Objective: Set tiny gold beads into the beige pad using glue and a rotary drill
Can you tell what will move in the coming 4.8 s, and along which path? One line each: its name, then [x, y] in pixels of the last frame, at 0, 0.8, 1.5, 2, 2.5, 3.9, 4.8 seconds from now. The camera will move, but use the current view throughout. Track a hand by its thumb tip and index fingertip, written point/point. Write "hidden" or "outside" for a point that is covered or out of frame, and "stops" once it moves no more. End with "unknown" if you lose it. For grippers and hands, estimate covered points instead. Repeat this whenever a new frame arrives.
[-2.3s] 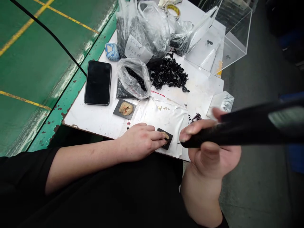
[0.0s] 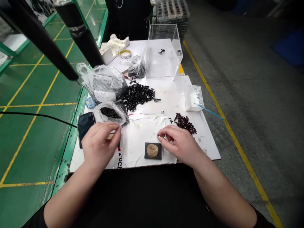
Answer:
thin blue glue brush: [211, 112] [211, 112] [211, 112] [213, 112] [214, 109] [180, 141] [191, 138]
small dark red plastic piece: [158, 136] [153, 147] stops
left hand: [120, 128]/[120, 129] [142, 152]/[148, 149] [142, 152]/[149, 148] [140, 150]/[147, 147] [141, 150]/[147, 150] [144, 153]/[150, 151] [144, 153]/[150, 150]
right hand: [161, 137]/[159, 138] [157, 150]/[154, 148] [178, 140]/[175, 133] [212, 115]/[217, 110] [220, 111]/[222, 107] [185, 136]/[187, 131] [198, 135]/[202, 131]

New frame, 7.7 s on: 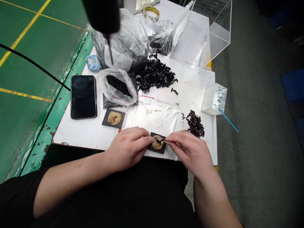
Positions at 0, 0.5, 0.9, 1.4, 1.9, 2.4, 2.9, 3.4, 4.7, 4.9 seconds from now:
left hand: [148, 142]/[154, 140] [151, 151]/[158, 148] [150, 151]/[158, 146] [151, 149]/[159, 146] [149, 149]/[158, 146] [150, 151]/[157, 147] stops
right hand: [170, 142]/[167, 141] [166, 145]/[163, 144] [166, 145]/[163, 144] [166, 146]/[162, 143] [168, 117]/[164, 116] [164, 111]/[162, 114] [165, 110]/[163, 113] [164, 110]/[162, 112] [165, 110]/[165, 113] [167, 110]/[165, 112]

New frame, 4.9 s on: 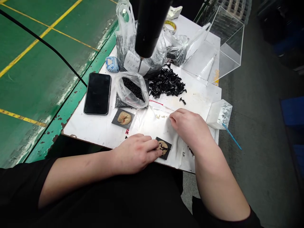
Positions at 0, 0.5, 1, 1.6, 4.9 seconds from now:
right hand: [174, 118]/[172, 119] [173, 152]/[168, 149] [170, 153]/[165, 149] [172, 156]/[165, 151] unknown

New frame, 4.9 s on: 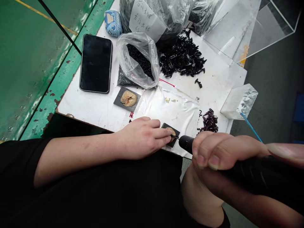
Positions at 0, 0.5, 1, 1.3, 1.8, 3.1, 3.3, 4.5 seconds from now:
small dark red plastic piece: hidden hidden hidden hidden hidden hidden [205, 118] [170, 132]
left hand: [166, 145]/[171, 139] [165, 142]/[170, 139] [163, 142]/[171, 138] [165, 145]/[175, 139] [145, 48]/[138, 58] [144, 63]/[139, 66] [147, 62]/[142, 65] [158, 141]/[164, 141]

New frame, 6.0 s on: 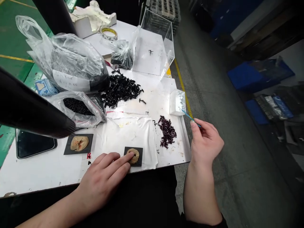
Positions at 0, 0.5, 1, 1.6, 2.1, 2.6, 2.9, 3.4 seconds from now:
thin blue glue brush: [192, 118] [196, 118] [195, 117] [195, 115] [195, 116] [212, 124] [171, 148] [162, 150]
left hand: [122, 169]/[129, 167] [121, 169]/[128, 168] [120, 169]/[129, 167] [120, 169]/[128, 168] [121, 169]/[129, 168] [121, 169]/[128, 167] [121, 165]/[125, 162] [119, 166]/[125, 162]
right hand: [192, 123]/[196, 119] [199, 120]/[201, 117] [197, 120]/[198, 116] [199, 120]/[199, 117] [199, 119]/[199, 117] [230, 130]/[232, 131] [187, 144]/[189, 139] [173, 144]/[175, 141]

